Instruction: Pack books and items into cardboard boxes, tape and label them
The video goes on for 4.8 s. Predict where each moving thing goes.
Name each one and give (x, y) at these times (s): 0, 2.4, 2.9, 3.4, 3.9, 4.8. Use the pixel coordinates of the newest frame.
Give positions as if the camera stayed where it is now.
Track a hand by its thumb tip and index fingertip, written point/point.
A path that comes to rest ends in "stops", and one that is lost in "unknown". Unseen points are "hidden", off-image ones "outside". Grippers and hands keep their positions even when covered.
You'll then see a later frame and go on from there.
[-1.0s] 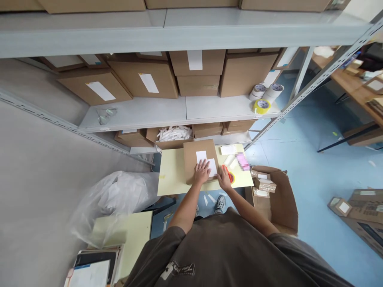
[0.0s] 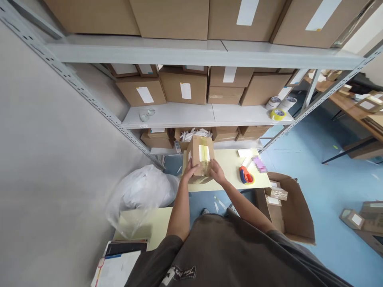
small labeled cardboard box: (202, 157) (291, 221) stops
orange and blue tape dispenser: (246, 175) (246, 175) (246, 175) (246, 175) (245, 172) (258, 157)
left hand: (198, 164)/(194, 157) (342, 192)/(340, 183) (271, 154)/(267, 147) (228, 155)/(225, 150) (237, 168)/(234, 165) (256, 147)/(252, 148)
right hand: (208, 168)/(210, 160) (376, 220)/(379, 221) (289, 167)/(291, 161) (252, 163)/(254, 156) (241, 176)/(242, 175) (259, 161)/(260, 159)

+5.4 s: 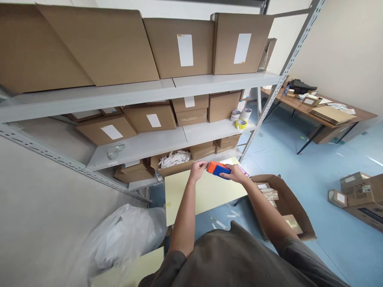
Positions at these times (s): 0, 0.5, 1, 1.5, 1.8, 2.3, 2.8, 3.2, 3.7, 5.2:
orange and blue tape dispenser: (219, 170) (224, 158) (219, 137) (212, 130) (216, 128) stops
blue and white book: hidden hidden hidden hidden outside outside outside outside outside (123, 273)
left hand: (210, 162)/(210, 164) (206, 149)/(206, 147) (206, 141)/(194, 132) (203, 146)/(197, 141) (198, 148)/(196, 144) (189, 177)/(185, 172) (167, 227)/(158, 222) outside outside outside
right hand: (220, 174)/(224, 173) (225, 162)/(228, 162) (222, 139)/(220, 135) (216, 131)/(213, 128) (212, 132)/(210, 128) (203, 158)/(199, 157) (180, 196)/(172, 193) (138, 281)/(123, 278) outside (140, 272)/(126, 254)

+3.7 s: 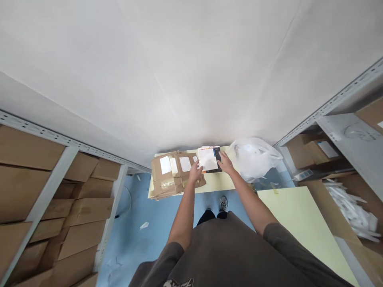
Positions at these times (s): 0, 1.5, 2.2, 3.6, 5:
blue and white book: (208, 159) (254, 169) outside outside outside
left hand: (204, 165)/(200, 160) (237, 171)/(242, 159) (376, 268)/(381, 251) outside outside
right hand: (218, 160)/(218, 151) (264, 188)/(270, 172) outside outside outside

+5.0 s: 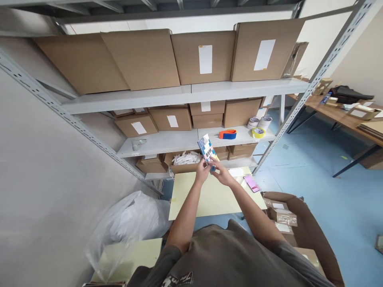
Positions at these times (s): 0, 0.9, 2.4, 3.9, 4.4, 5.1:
orange and blue tape dispenser: (227, 135) (227, 135) (227, 135) (225, 135) (232, 163) (238, 193)
blue and white book: (208, 151) (214, 173) hidden (182, 182) stops
left hand: (214, 163)/(211, 156) (206, 181)/(203, 171) unknown
right hand: (211, 172)/(209, 162) (226, 179)/(223, 171) (188, 180)/(190, 179) (225, 139)/(225, 135) (233, 168)/(234, 162) (241, 200)/(239, 196)

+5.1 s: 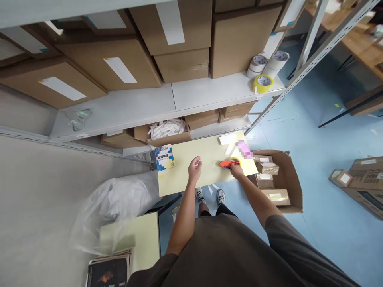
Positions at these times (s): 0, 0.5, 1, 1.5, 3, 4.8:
white foam wrapping sheet: hidden hidden hidden hidden (119, 228) (185, 182)
left hand: (201, 161)/(200, 157) (190, 164)/(188, 156) (160, 209)/(154, 203) (106, 248)/(104, 243) (119, 232)/(115, 228) (150, 168)/(145, 168)
right hand: (232, 170)/(230, 165) (220, 154)/(217, 146) (189, 175)/(184, 166) (135, 206)/(129, 198) (117, 221)/(120, 222) (199, 187)/(195, 175)

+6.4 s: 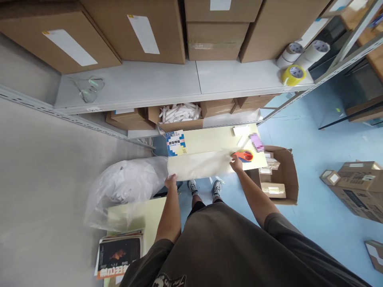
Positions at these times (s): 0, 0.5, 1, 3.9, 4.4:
blue and white book: (176, 143) (176, 143) (176, 143) (179, 158) (193, 159)
white foam wrapping sheet: (201, 165) (202, 164) (202, 163) (204, 160) (208, 158)
right hand: (231, 163)/(232, 157) (242, 158)/(245, 151) (217, 158)/(218, 150) (176, 160)/(178, 158) (200, 156)/(202, 157)

